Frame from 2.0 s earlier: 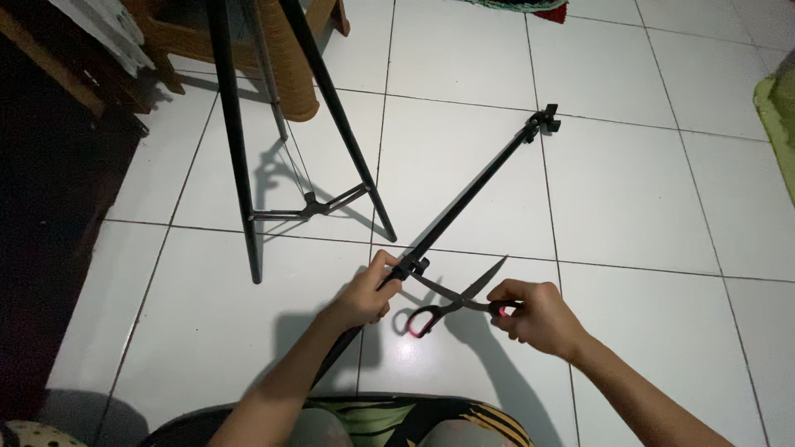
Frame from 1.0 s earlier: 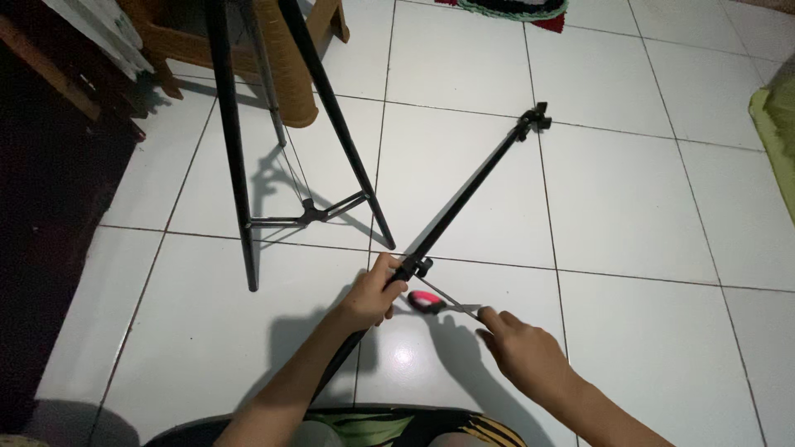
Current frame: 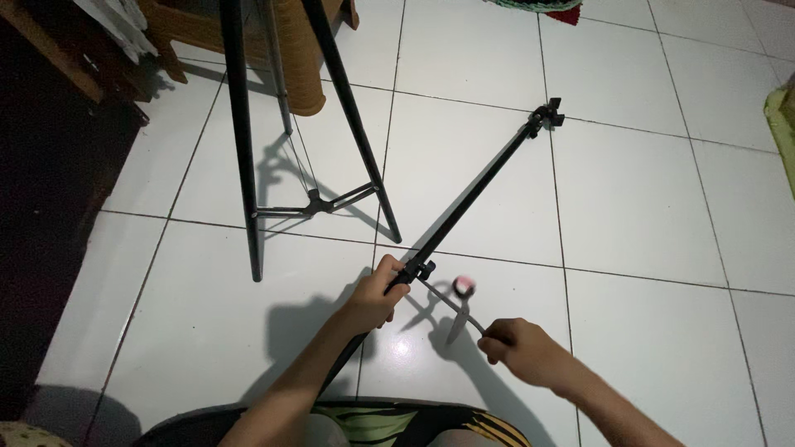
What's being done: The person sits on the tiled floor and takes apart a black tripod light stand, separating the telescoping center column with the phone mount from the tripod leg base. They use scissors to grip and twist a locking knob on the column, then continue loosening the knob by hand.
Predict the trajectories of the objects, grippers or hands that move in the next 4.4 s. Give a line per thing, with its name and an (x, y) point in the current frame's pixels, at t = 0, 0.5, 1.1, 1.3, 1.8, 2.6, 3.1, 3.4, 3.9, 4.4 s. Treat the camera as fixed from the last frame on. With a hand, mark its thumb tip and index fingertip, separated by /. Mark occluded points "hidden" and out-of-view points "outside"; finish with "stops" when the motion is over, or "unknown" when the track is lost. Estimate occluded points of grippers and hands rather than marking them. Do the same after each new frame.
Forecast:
scissors with red and black handles: (463, 313) (456, 317) (467, 312) (464, 313) (454, 301) (463, 318) (451, 326) (453, 329) (460, 339) (466, 357)
black telescoping column with phone mount: (430, 245) (428, 248) (431, 250) (431, 249) (432, 248) (427, 257) (424, 264) (425, 268) (429, 281) (436, 298)
left hand: (405, 287)/(401, 277) (405, 289)/(401, 278) (407, 291)/(405, 280) (407, 290)/(404, 280) (401, 268)/(401, 278) (399, 274)/(400, 280) (392, 283)/(399, 286) (392, 290)/(399, 291) (397, 304)/(404, 304) (404, 321)/(410, 321)
right hand: (482, 341)/(485, 353) (481, 344)/(486, 332) (477, 339)/(494, 349) (484, 346)/(484, 351) (482, 328)/(494, 323) (480, 340)/(487, 351) (467, 349)/(479, 348) (487, 352)/(489, 325) (485, 365)/(496, 358) (491, 385)/(497, 383)

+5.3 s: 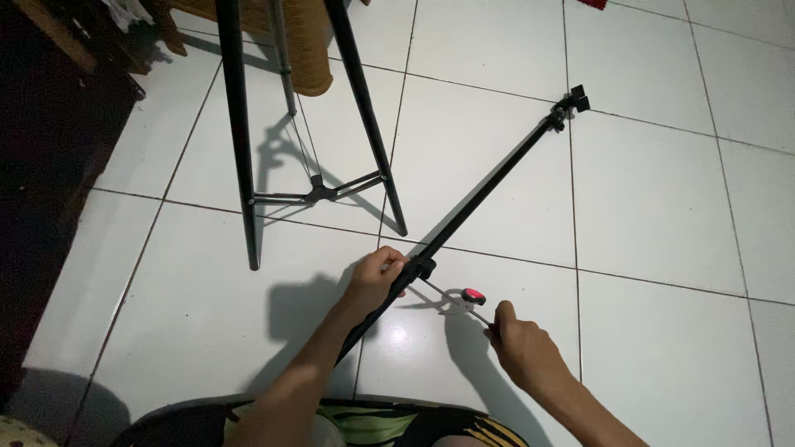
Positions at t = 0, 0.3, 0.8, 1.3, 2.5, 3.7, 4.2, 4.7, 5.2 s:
scissors with red and black handles: (468, 308) (475, 324) (487, 367) (500, 407) outside outside outside outside outside
black telescoping column with phone mount: (436, 242) (442, 259) (456, 293) (471, 332) (498, 436) outside outside outside outside
left hand: (401, 262)/(407, 266) (408, 278)/(412, 281) (419, 314)/(424, 316) (434, 354)/(439, 356) outside outside outside outside outside
right hand: (490, 332)/(504, 330) (495, 360)/(492, 355) (511, 390)/(525, 385) (527, 436)/(534, 425) outside outside outside outside outside

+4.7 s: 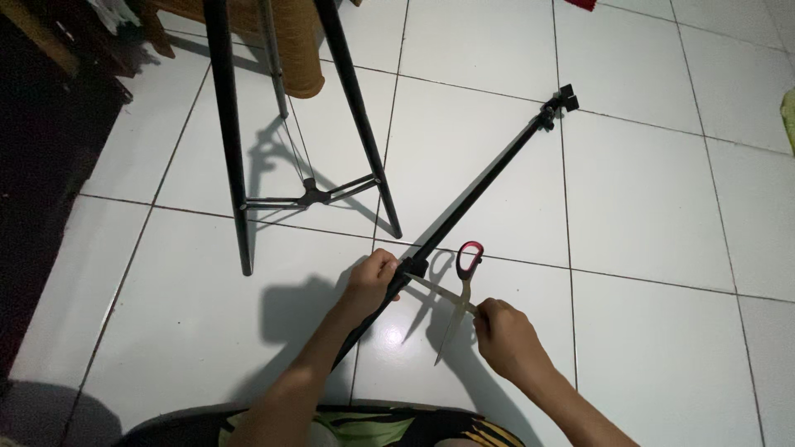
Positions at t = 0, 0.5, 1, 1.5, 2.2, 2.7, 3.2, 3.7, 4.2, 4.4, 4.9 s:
scissors with red and black handles: (463, 303) (454, 378) outside outside outside outside outside outside outside stops
black telescoping column with phone mount: (430, 245) (432, 309) (447, 410) outside outside outside outside outside outside outside outside
left hand: (393, 261)/(397, 269) (395, 323)/(398, 330) (410, 431)/(414, 433) outside outside outside outside outside outside outside outside
right hand: (477, 316)/(480, 319) (475, 397)/(482, 394) outside outside outside outside outside outside outside outside outside

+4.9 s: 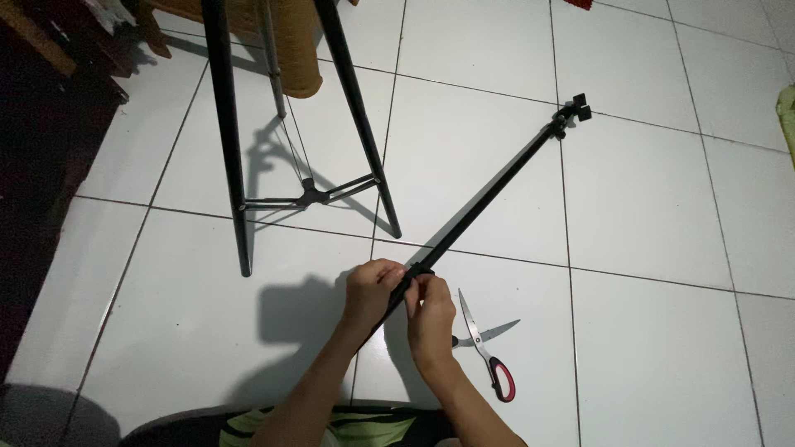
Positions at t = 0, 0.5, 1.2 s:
black telescoping column with phone mount: (441, 247) (447, 399) outside
left hand: (398, 271)/(401, 272) (404, 418)/(407, 416) outside
right hand: (410, 277)/(417, 277) (416, 446)/(422, 435) outside

